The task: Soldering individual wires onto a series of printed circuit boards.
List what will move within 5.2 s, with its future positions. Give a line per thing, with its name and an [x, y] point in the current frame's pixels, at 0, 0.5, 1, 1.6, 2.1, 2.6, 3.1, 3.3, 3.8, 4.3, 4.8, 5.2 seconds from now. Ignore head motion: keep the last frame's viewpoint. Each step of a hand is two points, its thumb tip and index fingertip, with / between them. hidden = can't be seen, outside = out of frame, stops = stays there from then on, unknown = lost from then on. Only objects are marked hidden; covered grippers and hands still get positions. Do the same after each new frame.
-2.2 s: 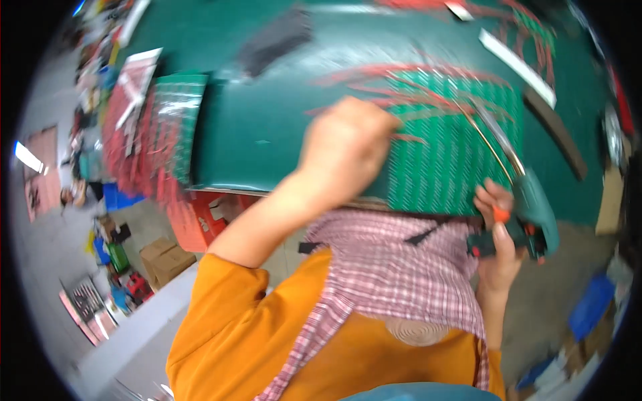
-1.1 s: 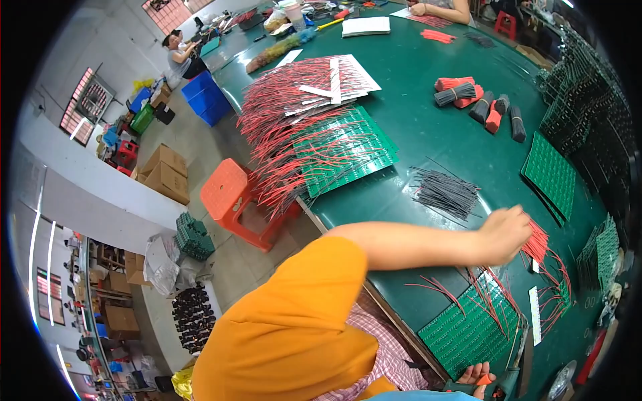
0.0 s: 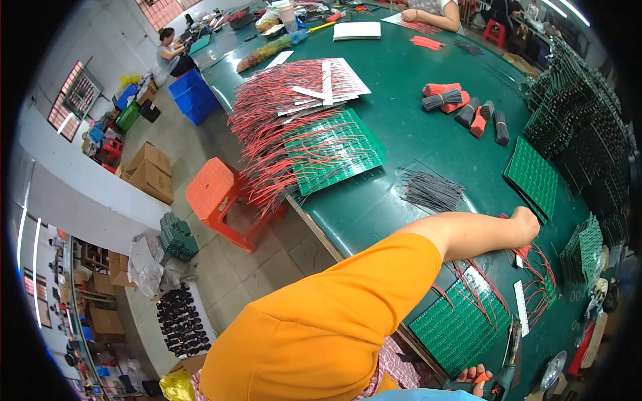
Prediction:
green soldering gun: [506, 375] [502, 390] [493, 397] [486, 399] [473, 376] [475, 371] [485, 386] [482, 380] [473, 381] [451, 387] [441, 392] [440, 391]
small bunch of red wires: hidden [552, 220] [445, 212] [428, 350] [419, 377] [425, 370] [420, 219] [418, 218] [421, 213] [443, 296] [437, 296] [436, 296]
left hand: [518, 241]/[522, 234] [537, 228]/[538, 222] [448, 221]/[448, 216] [434, 348]/[434, 354] [427, 377]/[417, 385] [446, 368]/[433, 379] [423, 206]/[429, 202] [421, 204]/[427, 200] [421, 197]/[426, 193] [445, 307]/[453, 311] stops
right hand: [485, 380]/[481, 373] [484, 389]/[484, 379] [477, 391]/[480, 378] [455, 399]/[465, 379] [441, 394]/[455, 372] [445, 391]/[465, 358] [457, 399]/[466, 382] [453, 393]/[461, 377] [448, 391]/[451, 375] [429, 392]/[427, 381] [417, 393]/[419, 383] [414, 392]/[419, 387]

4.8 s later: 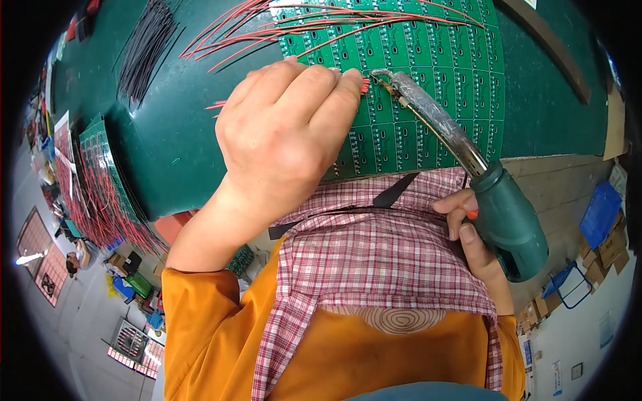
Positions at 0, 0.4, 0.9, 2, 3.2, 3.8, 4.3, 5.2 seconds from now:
green soldering gun: [495, 187] [491, 188] [506, 188] [494, 191] [499, 193] [515, 199] [510, 199] [505, 201]
small bunch of red wires: [296, 94] [295, 97] [297, 93] [313, 92] [337, 90] [353, 87] [359, 86] [363, 86]
left hand: [334, 93]/[352, 77] [343, 92]/[347, 83] [345, 92]/[350, 81] [352, 95]/[371, 78] [367, 87]/[397, 77] [376, 85]/[412, 73] [386, 81]/[419, 74] [388, 84]/[417, 79]
right hand: [459, 222]/[452, 196] [453, 226]/[456, 203] [462, 231]/[455, 199] [462, 230]/[459, 201] [463, 230]/[462, 219] [476, 235]/[471, 228] stops

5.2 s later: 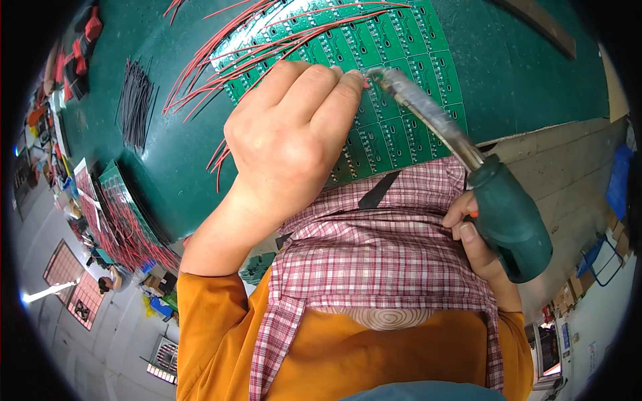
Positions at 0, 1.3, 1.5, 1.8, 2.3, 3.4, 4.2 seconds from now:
green soldering gun: [493, 182] [508, 183] [511, 183] [516, 189] [518, 183] [515, 187] [520, 191]
small bunch of red wires: [303, 100] [321, 92] [319, 94] [294, 103] [293, 102] [341, 89] [360, 82]
left hand: [330, 91]/[351, 78] [354, 88]/[369, 73] [352, 89]/[370, 76] [322, 96]/[343, 81] [317, 89]/[335, 75] [368, 81]/[397, 70] [387, 69]/[416, 64]
right hand: [458, 223]/[454, 213] [468, 224]/[466, 205] [473, 230]/[476, 194] [476, 234]/[479, 195] [477, 233]/[480, 193] [474, 228]/[475, 202] [483, 227]/[474, 213]

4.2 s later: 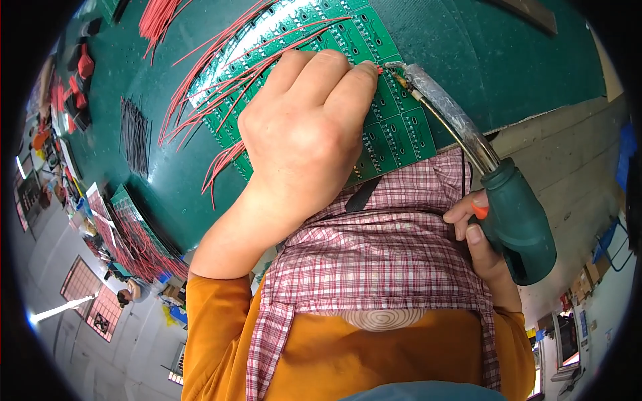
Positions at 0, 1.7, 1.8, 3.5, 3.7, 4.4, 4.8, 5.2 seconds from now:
green soldering gun: [506, 184] [415, 182] [415, 182] [437, 184] [441, 183] [457, 174] [438, 160] [449, 144]
small bunch of red wires: [317, 96] [237, 176] [237, 177] hidden [241, 170] [243, 161] [236, 174] [241, 174]
left hand: [344, 78]/[368, 68] [252, 164]/[253, 159] [253, 163]/[254, 159] unknown
right hand: [466, 225]/[457, 211] [395, 241]/[396, 206] [394, 240]/[396, 206] [409, 239]/[412, 197] [413, 238]/[417, 197] [423, 229]/[421, 196] [423, 208]/[417, 183] [432, 197]/[427, 167]

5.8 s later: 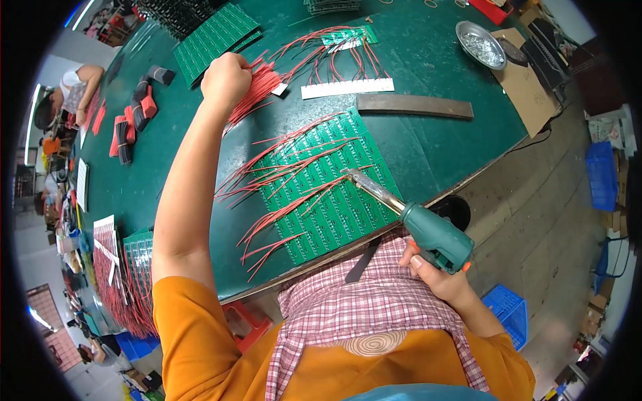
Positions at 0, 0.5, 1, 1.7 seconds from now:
green soldering gun: [419, 220] [426, 216] [425, 222] [441, 220]
small bunch of red wires: [248, 68] [247, 61] [234, 75] hidden
left hand: [243, 72]/[248, 70] [248, 65]/[242, 65] [235, 80]/[230, 74] [207, 147]/[207, 149]

